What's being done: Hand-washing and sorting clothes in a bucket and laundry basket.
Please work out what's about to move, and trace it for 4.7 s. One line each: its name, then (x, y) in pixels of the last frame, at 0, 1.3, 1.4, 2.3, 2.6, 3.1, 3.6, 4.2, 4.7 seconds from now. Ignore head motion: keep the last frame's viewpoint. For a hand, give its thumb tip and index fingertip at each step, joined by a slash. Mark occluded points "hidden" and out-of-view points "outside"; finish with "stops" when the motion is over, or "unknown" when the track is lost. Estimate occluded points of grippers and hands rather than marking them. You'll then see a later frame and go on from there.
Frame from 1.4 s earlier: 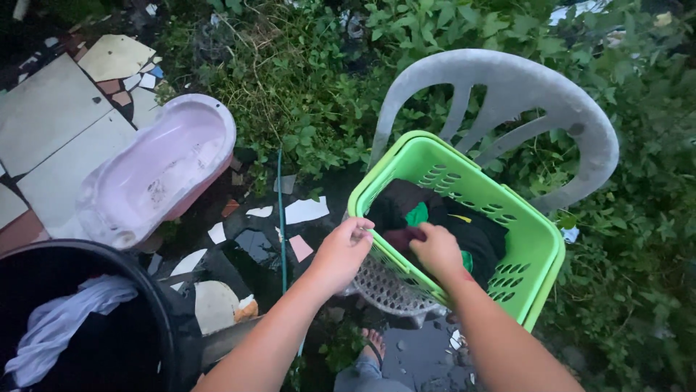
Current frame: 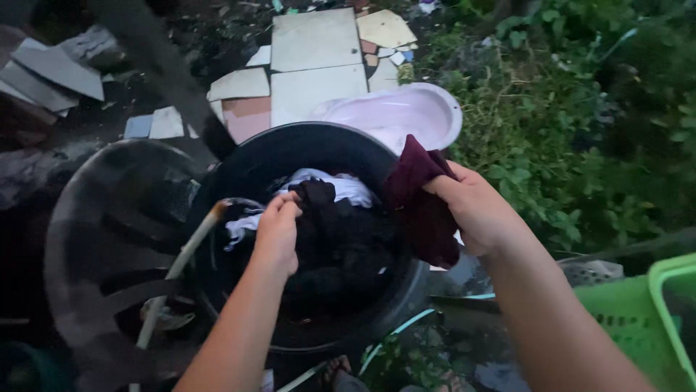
maroon cloth: (422, 201) (330, 185) stops
dark brown garment: (672, 290) (672, 290) (672, 290) (672, 290) (604, 289) (693, 300) outside (359, 170) (268, 236)
green garment: (582, 345) (582, 345) (582, 345) (582, 345) (582, 345) (641, 353) outside (380, 257) (330, 253)
left hand: (298, 209)/(301, 199) (422, 209)/(424, 199) (462, 219)/(465, 211) (561, 290)/(564, 283) (547, 287)/(550, 281) (563, 286)/(567, 278) (687, 303)/outside (314, 199)/(309, 174) (280, 241)/(279, 233)
right hand: (424, 184)/(409, 172) (538, 195)/(528, 182) (610, 224)/(599, 212) (578, 327)/(605, 271) (576, 320)/(606, 284) (662, 326)/(685, 315) outside (426, 202)/(415, 129) (366, 212)/(366, 192)

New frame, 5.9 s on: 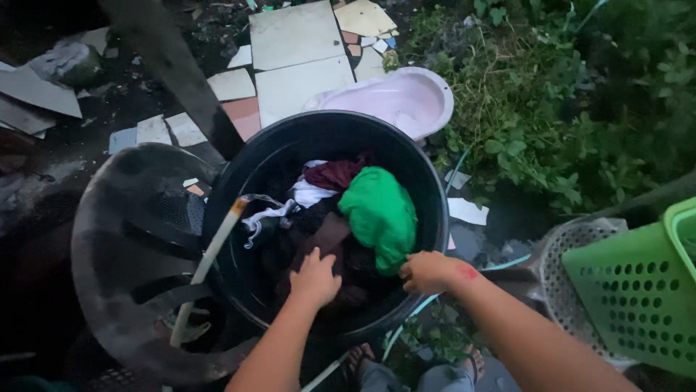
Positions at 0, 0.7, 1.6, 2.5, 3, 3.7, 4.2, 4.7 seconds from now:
dark brown garment: (324, 248) (333, 292) stops
black garment with yellow tag: outside outside (638, 298) outside (380, 37) (274, 110) (333, 206) (333, 191)
left hand: (338, 280)/(332, 257) (546, 246)/(563, 225) (590, 261)/(607, 248) (631, 262)/(591, 182) (306, 139)/(340, 121) (230, 174)/(231, 167) (314, 256)/(300, 229) (426, 211)/(424, 191)
right hand: (410, 289)/(406, 282) (641, 216)/(629, 206) (621, 302)/(634, 289) outside outside (338, 90)/(343, 46) (363, 176)/(374, 161) (489, 161)/(484, 153)

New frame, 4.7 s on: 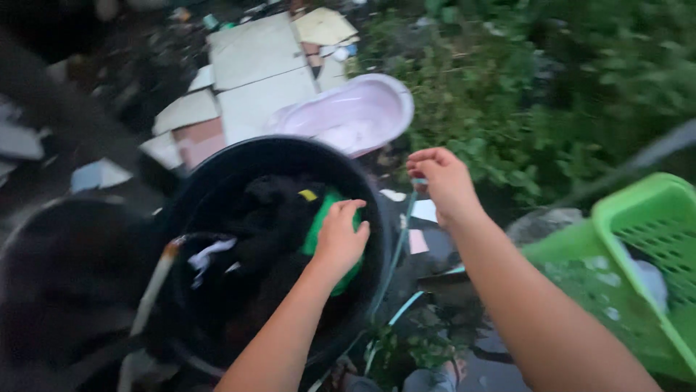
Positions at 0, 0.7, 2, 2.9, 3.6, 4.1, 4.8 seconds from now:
pale lavender-white garment: (647, 281) (647, 281) (644, 220) (240, 244) (100, 180) (184, 169) (234, 162)
small black garment: hidden hidden (601, 247) (245, 265) (256, 244) (271, 251) (228, 241)
left hand: (366, 224)/(362, 204) (549, 259)/(565, 242) (547, 237)/(520, 170) (246, 286)/(224, 260) (234, 302)/(234, 285) (231, 307)/(232, 307) (202, 253)/(180, 242)
right hand: (418, 167)/(413, 159) (605, 270)/(604, 267) outside/(674, 186) (251, 211)/(247, 190) (121, 55)/(140, 75) unknown

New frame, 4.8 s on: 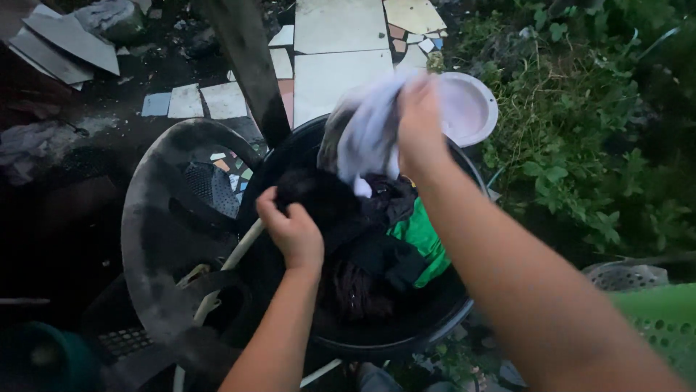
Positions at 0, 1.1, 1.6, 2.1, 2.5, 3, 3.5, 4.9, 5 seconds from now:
pale lavender-white garment: (368, 131) (316, 173) (316, 173) (316, 173) (316, 173) (316, 173) hidden hidden hidden
grey-purple garment: hidden outside (590, 347) (579, 349) outside outside (503, 138) (345, 167) (345, 167)
left hand: (295, 208)/(276, 191) (618, 284)/(643, 258) (655, 332)/(661, 316) (648, 329)/(651, 316) (660, 333)/(694, 316) outside (347, 167)/(350, 155) (504, 243)/(514, 227) (545, 259)/(555, 244)
right hand: (416, 92)/(406, 86) outside (602, 354)/(634, 340) (603, 367)/(614, 348) outside outside outside (630, 220)/(626, 210) (681, 248)/(677, 237)

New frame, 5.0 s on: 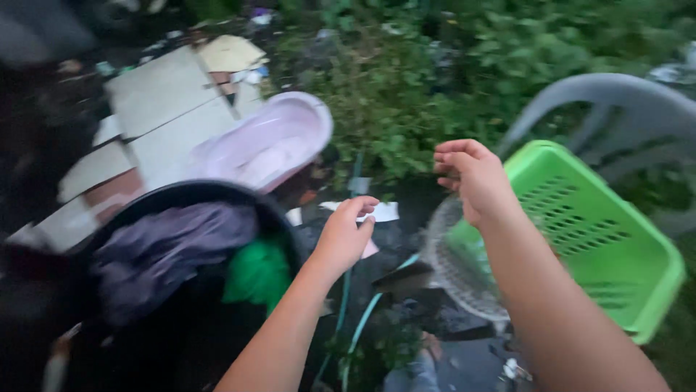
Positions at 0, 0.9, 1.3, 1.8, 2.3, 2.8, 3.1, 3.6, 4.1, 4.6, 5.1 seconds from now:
red garment: hidden (492, 238) (488, 249) (556, 219) (436, 156) (123, 297) (127, 324) (182, 289) (205, 288) (205, 290) (172, 305)
left hand: (371, 221)/(374, 203) (489, 234)/(481, 227) (485, 233)/(480, 224) (488, 221)/(496, 185) (346, 187)/(361, 154) outside outside/(14, 315) (196, 310)/(179, 290) (219, 311)/(178, 303) (206, 315)/(183, 310) (222, 297)/(202, 293)
right hand: (448, 158)/(443, 151) (479, 269)/(505, 230) (495, 255)/(500, 245) (601, 208)/(594, 196) (503, 121)/(475, 86) (157, 280)/(142, 264) (145, 311)/(144, 294) (209, 302)/(191, 266) (225, 308)/(187, 276) (217, 303)/(190, 273) (224, 292)/(212, 284)

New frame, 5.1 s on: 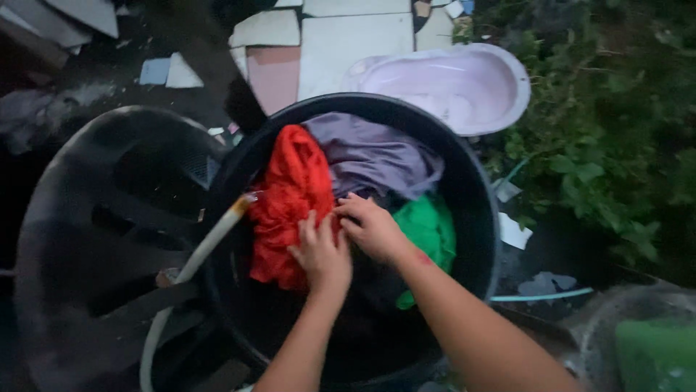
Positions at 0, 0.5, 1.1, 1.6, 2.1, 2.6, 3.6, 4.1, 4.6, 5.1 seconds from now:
red garment: (291, 207) (268, 204) (268, 204) (268, 204) (268, 204) (268, 204) (268, 204) (268, 204) (268, 204) hidden
pale pink patterned garment: hidden hidden (653, 372) (619, 362) outside outside (371, 205) (396, 236) (376, 238) (376, 238)
left hand: (340, 231)/(323, 214) (576, 267)/(595, 239) outside outside outside outside (315, 207)/(316, 183) (379, 238)/(360, 208) (695, 342)/outside outside
right hand: (347, 229)/(338, 212) outside (633, 383)/(662, 366) outside/(633, 368) outside/(678, 391) outside (467, 245)/(459, 174) (450, 238)/(461, 207) outside outside

